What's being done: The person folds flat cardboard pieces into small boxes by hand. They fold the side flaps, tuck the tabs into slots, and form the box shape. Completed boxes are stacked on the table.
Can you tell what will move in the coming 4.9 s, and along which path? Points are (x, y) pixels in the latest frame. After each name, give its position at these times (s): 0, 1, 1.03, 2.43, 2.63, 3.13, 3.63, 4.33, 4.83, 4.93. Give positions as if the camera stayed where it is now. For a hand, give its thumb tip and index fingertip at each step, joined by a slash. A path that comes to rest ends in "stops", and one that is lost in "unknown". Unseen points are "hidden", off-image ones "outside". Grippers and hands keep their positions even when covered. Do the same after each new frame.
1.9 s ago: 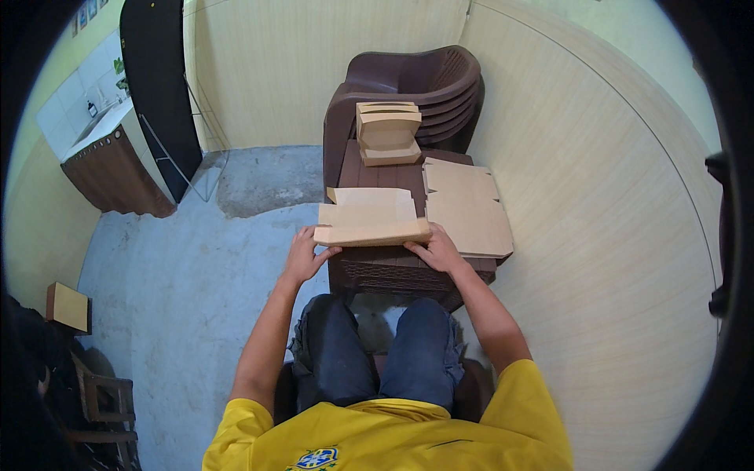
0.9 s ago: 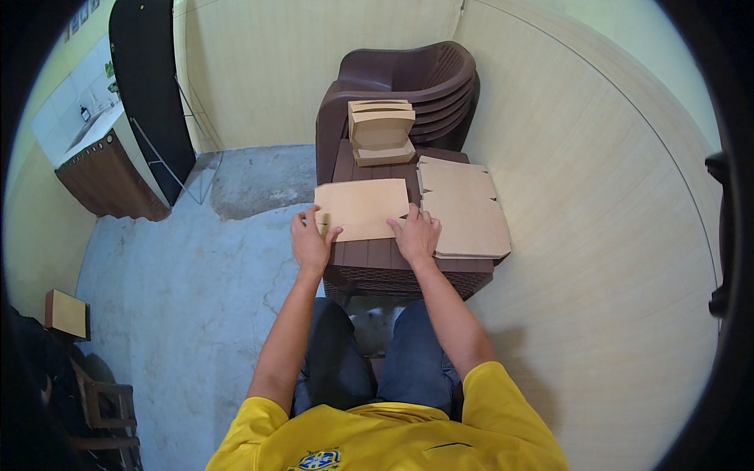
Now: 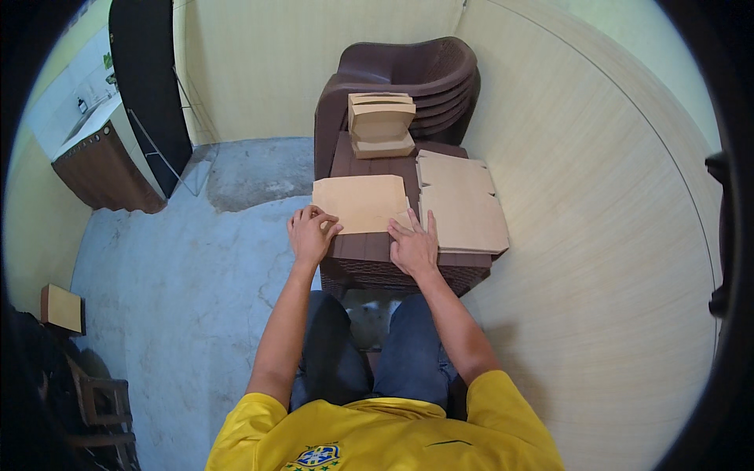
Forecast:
brown cardboard box blank: (360, 205) (361, 208) (361, 207) (369, 235) (368, 235) (368, 216) (367, 214) (362, 218) stops
left hand: (340, 229)/(330, 222) (335, 234)/(297, 208) (335, 234)/(297, 208) (335, 267)/(334, 254) (334, 272)/(337, 257) (339, 254)/(333, 242) (340, 237)/(329, 233) (339, 238)/(323, 206) (342, 246)/(335, 204) (341, 245)/(334, 200)
right hand: (396, 241)/(389, 227) (380, 237)/(382, 231) (390, 234)/(392, 229) (408, 260)/(406, 251) (408, 266)/(402, 252) (401, 244)/(410, 231) (399, 235)/(417, 214) (399, 240)/(387, 217) (395, 242)/(390, 221) (395, 237)/(391, 210)

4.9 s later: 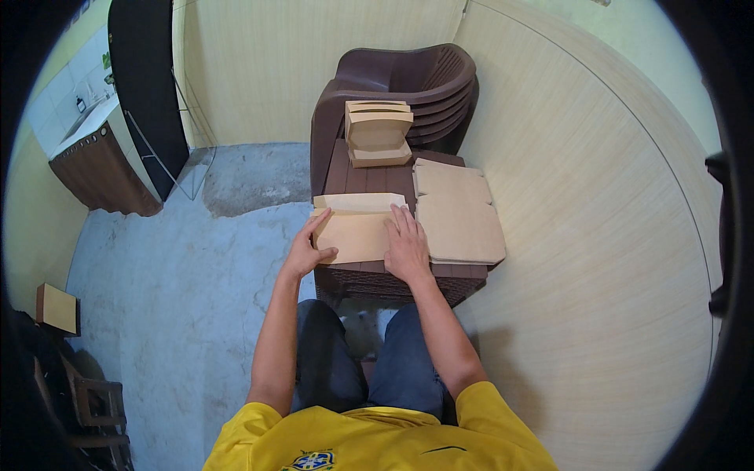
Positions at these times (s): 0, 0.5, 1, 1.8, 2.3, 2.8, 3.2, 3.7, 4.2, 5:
left hand: (337, 254)/(330, 209) (338, 252)/(329, 218) (357, 255)/(335, 226) (344, 268)/(335, 230) (334, 260)/(298, 229) (327, 276)/(329, 268) (378, 285)/(378, 263) (348, 250)/(359, 224) (336, 294)/(348, 274) (328, 275)/(322, 258)
right hand: (391, 247)/(387, 219) (387, 246)/(395, 219) (357, 261)/(384, 219) (384, 261)/(390, 217) (393, 244)/(414, 202) (414, 259)/(416, 253) (423, 259)/(429, 248) (407, 275)/(417, 257) (397, 298)/(401, 274) (412, 278)/(408, 260)

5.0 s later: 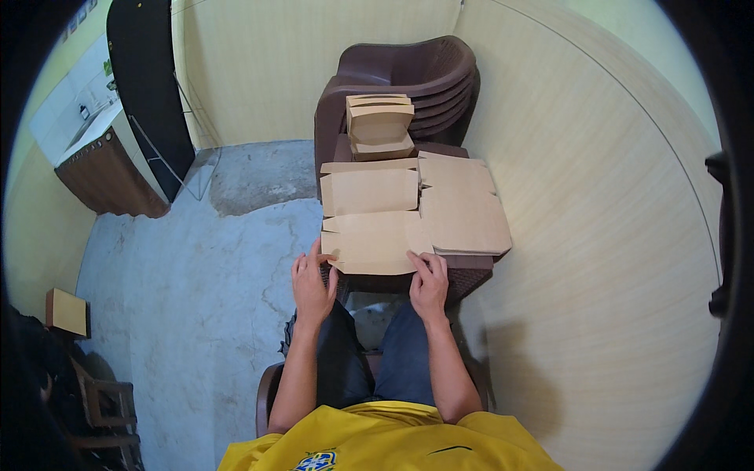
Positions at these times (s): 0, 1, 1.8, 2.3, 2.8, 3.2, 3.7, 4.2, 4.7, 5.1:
brown cardboard box blank: (372, 217) (369, 209) (367, 212) (367, 211) (369, 211) (371, 213) (365, 214) (364, 214) (359, 217) (355, 238)
left hand: (333, 269)/(326, 252) (346, 256)/(335, 242) (390, 266)/(387, 260) (382, 270)/(381, 265) (382, 271)/(382, 265) (381, 274)/(386, 259) (383, 275)/(387, 251) (387, 268)/(387, 256) (387, 271)/(389, 266) (386, 272)/(387, 264)
right hand: (417, 271)/(412, 253) (414, 251)/(422, 233) (402, 262)/(403, 254) (393, 267)/(396, 259) (390, 264)/(398, 259) (390, 264)/(400, 258) (394, 262)/(396, 258) (391, 262)/(392, 260) (393, 257)/(397, 255) (399, 250)/(403, 249)

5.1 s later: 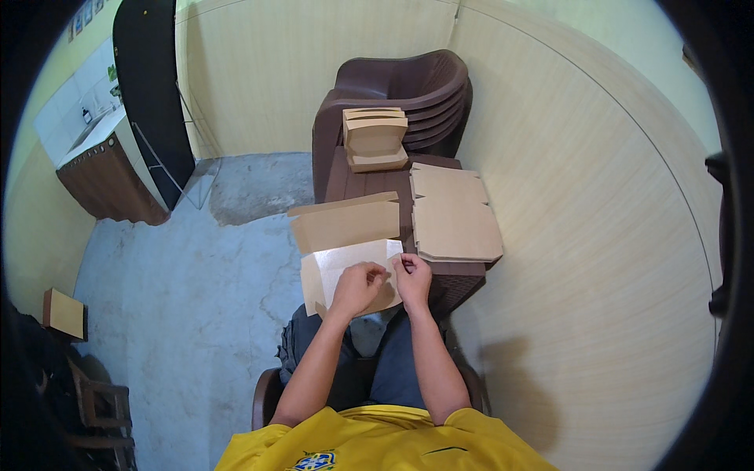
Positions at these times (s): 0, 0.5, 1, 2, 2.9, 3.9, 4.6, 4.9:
brown cardboard box blank: (351, 246) (360, 239) (345, 223) (344, 221) (346, 221) (341, 227) (341, 241) (341, 242)
left hand: (380, 278)/(382, 271) (298, 271)/(294, 262) (331, 287)/(333, 274) (352, 276)/(334, 271) (341, 274)/(336, 273) (331, 276)/(330, 264) (334, 277)/(335, 263) (348, 282)/(350, 273)
right hand: (394, 258)/(397, 257) (402, 250)/(408, 247) (354, 281)/(354, 271) (360, 275)/(360, 273) (354, 290)/(353, 275) (375, 273)/(368, 262) (366, 277)/(363, 271) (369, 274)/(370, 270)

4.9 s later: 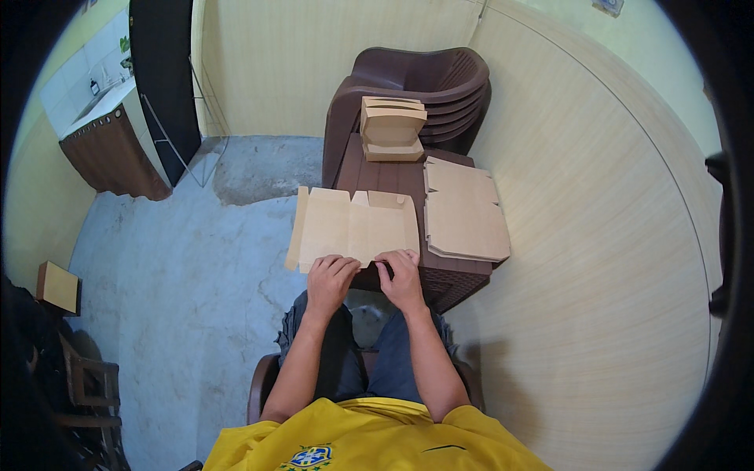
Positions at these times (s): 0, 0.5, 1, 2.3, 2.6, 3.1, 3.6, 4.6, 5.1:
brown cardboard box blank: (352, 230) (351, 225) (358, 231) (353, 246) (352, 243) (355, 246) (363, 246) (384, 241) (386, 241)
left hand: (356, 271)/(359, 262) (368, 257)/(364, 251) (390, 251)/(393, 248) (390, 250)/(392, 250) (395, 251)/(394, 247) (391, 252)/(397, 249) (326, 236)/(318, 214) (344, 254)/(336, 239) (347, 254)/(343, 243)
right hand: (378, 264)/(379, 260) (388, 271)/(380, 262) (402, 248)/(409, 242) (400, 254)/(410, 244) (399, 255)/(407, 246) (398, 253)/(408, 243) (399, 246)/(406, 240) (347, 244)/(353, 236) (354, 244)/(356, 237)

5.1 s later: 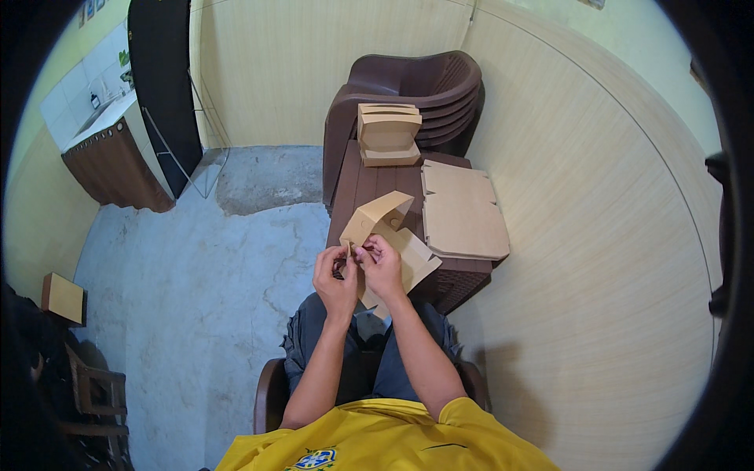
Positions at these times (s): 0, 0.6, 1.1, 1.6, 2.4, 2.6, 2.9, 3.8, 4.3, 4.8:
brown cardboard box blank: (386, 244) (385, 243) (383, 242) (381, 244) (384, 244) (384, 244) (383, 244) (391, 253) (387, 267) (386, 270)
right hand: (356, 248)/(357, 241) (351, 246)/(355, 229) (343, 259)/(347, 237) (352, 255)/(352, 242) (351, 251)/(353, 241) (351, 255)/(352, 242) stops

